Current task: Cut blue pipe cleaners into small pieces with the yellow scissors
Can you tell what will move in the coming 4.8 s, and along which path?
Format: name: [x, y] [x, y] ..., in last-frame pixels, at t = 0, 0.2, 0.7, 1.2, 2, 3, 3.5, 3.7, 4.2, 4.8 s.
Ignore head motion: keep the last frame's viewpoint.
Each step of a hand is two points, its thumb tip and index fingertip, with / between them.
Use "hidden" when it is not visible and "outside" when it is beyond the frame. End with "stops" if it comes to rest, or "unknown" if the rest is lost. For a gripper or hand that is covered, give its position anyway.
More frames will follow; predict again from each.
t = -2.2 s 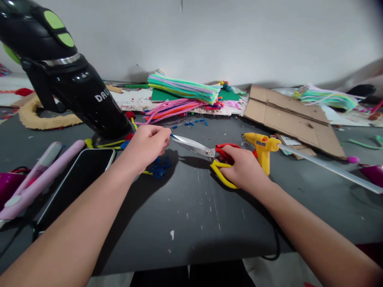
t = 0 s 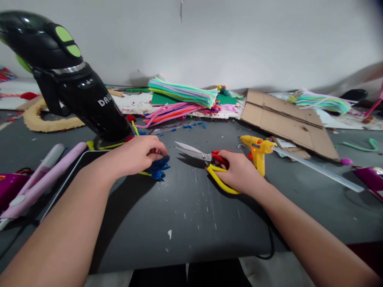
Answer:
left hand: [163, 155]/[165, 157] [166, 135]/[161, 140] [174, 129]/[174, 128] [168, 132]/[168, 132] [172, 136]/[170, 139] stops
right hand: [214, 170]/[217, 167] [214, 169]/[216, 165] [214, 166]/[221, 166] [214, 166]/[222, 166] [216, 167]/[221, 166] [205, 166]/[222, 167] [205, 166]/[222, 167] [205, 166]/[222, 168] [208, 167]/[222, 167] [214, 167]/[221, 167]

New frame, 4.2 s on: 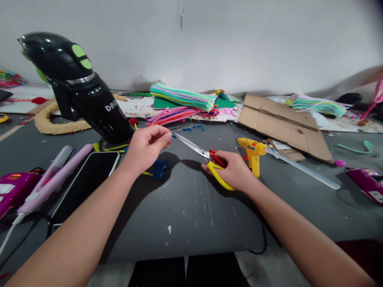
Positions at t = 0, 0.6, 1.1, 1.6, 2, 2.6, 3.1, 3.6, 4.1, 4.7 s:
right hand: [206, 167]/[219, 168] [211, 168]/[218, 168] [212, 168]/[219, 168] [207, 168]/[219, 169] [207, 166]/[220, 168] [211, 167]/[219, 167] [212, 168]/[220, 167] [209, 166]/[220, 167] [212, 168]/[220, 167] [214, 167]/[221, 168]

